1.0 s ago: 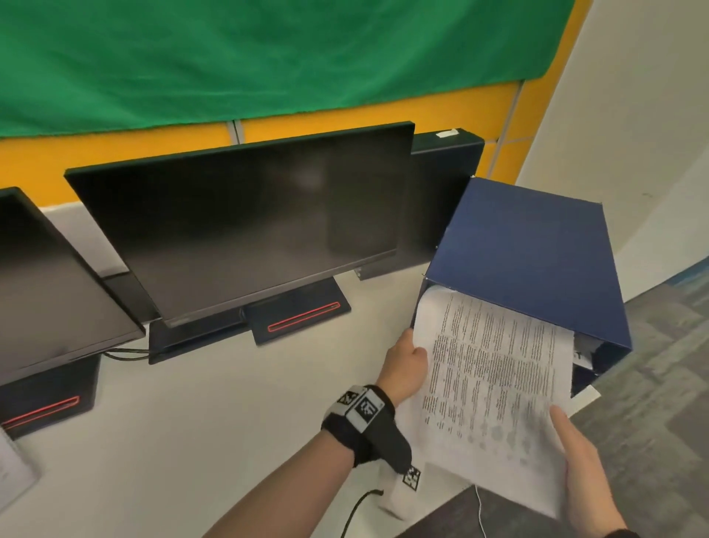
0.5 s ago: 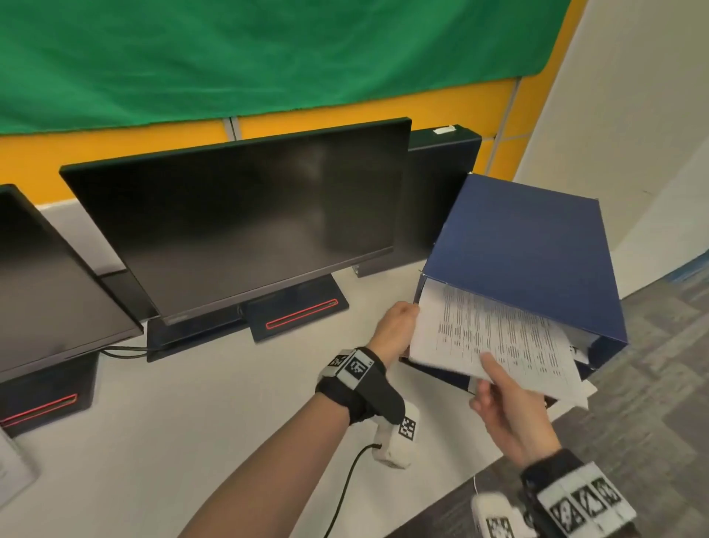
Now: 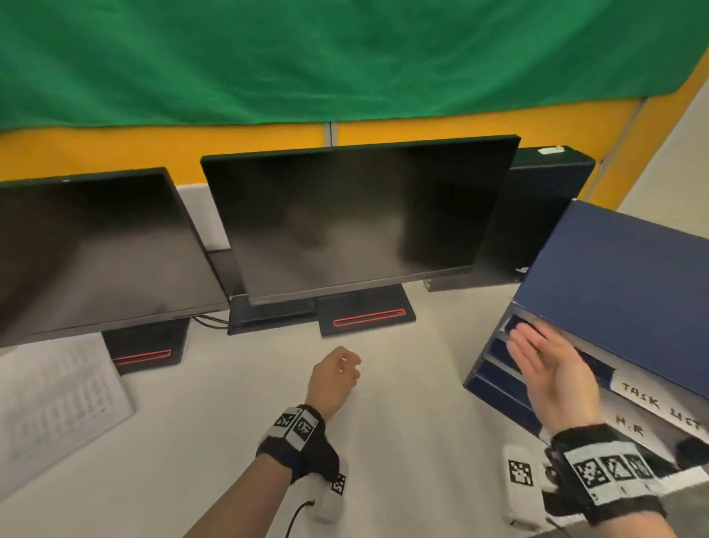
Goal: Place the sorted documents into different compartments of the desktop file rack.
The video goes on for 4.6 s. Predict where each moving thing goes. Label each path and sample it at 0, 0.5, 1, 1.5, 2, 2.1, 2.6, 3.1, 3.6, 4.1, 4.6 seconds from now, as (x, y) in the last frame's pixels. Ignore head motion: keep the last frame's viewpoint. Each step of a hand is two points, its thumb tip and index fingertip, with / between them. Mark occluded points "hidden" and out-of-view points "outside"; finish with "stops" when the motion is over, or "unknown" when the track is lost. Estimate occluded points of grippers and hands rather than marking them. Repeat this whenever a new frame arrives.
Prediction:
stack of printed sheets headed Admin: (50, 405) (31, 403) (13, 404) (15, 401) (270, 403) (284, 405) (318, 345) (331, 347) (440, 439) (485, 488) (552, 479)
left hand: (352, 361)/(362, 365) (140, 422)/(88, 411) (101, 415)/(100, 407) (101, 420)/(111, 402) (294, 494)/(318, 453) (317, 473)/(330, 439) (293, 341)/(295, 325) (310, 348)/(303, 338) (371, 399)/(386, 392) (413, 441)/(426, 435) (475, 479)/(478, 463)
right hand: (539, 335)/(536, 321) (292, 420)/(275, 426) (279, 424)/(261, 428) (291, 432)/(273, 435) (335, 420)/(339, 412) (363, 427)/(352, 411) (369, 373)/(367, 354) (363, 357)/(365, 340) (482, 442)/(476, 429) (525, 500)/(509, 496) (595, 505)/(586, 507)

